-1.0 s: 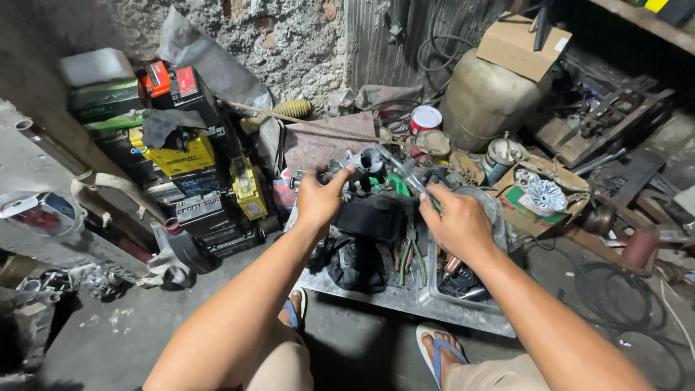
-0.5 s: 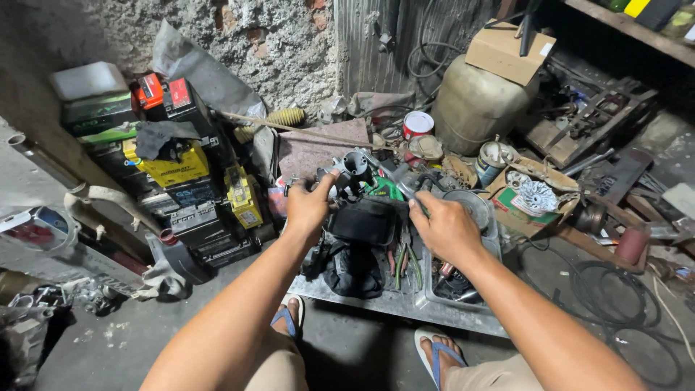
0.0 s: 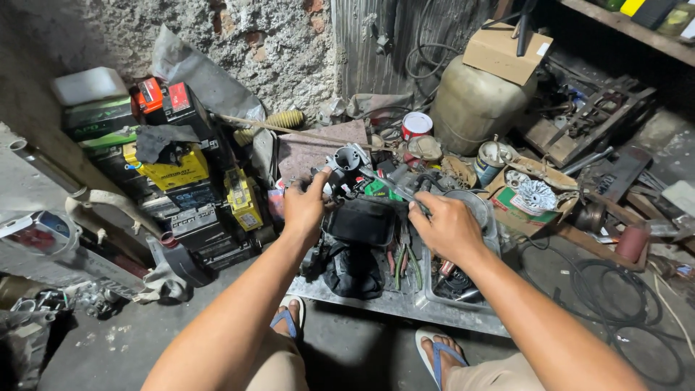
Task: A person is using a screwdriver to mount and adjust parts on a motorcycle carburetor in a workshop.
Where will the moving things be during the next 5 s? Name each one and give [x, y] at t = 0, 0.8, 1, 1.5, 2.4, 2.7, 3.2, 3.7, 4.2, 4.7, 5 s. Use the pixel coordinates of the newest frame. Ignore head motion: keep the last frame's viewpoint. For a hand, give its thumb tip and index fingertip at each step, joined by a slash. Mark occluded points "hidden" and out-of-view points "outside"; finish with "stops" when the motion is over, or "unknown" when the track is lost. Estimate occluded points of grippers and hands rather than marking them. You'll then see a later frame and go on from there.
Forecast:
silver metal carburetor: [339, 167] [350, 175] [352, 177] [351, 176] [353, 179] [357, 179] [354, 179] [350, 174] [355, 177] [352, 175] [352, 172]
slim grey screwdriver: [402, 192] [416, 191] [409, 196] [419, 191] [418, 190] [411, 197] [412, 192] [419, 186] [415, 196] stops
left hand: [336, 164]/[327, 178] [347, 171]/[331, 179] [349, 174]/[335, 179] [346, 173]/[325, 177] [349, 175]/[326, 179] [354, 176]/[335, 181] [351, 175]/[335, 181] stops
right hand: [411, 208]/[413, 201] [423, 200]/[432, 189] [415, 203]/[426, 192] [426, 196]/[439, 189] [425, 197]/[440, 188] [413, 205]/[426, 194] [419, 200]/[434, 191] [429, 192]/[440, 185] [417, 202]/[431, 192] stops

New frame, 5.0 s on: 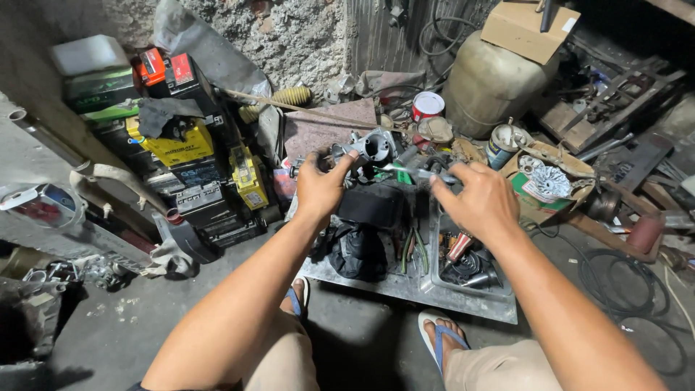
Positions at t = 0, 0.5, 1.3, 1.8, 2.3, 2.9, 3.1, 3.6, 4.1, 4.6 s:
left hand: [358, 153]/[333, 154] [350, 150]/[326, 153] [344, 149]/[321, 153] [346, 151]/[322, 154] stops

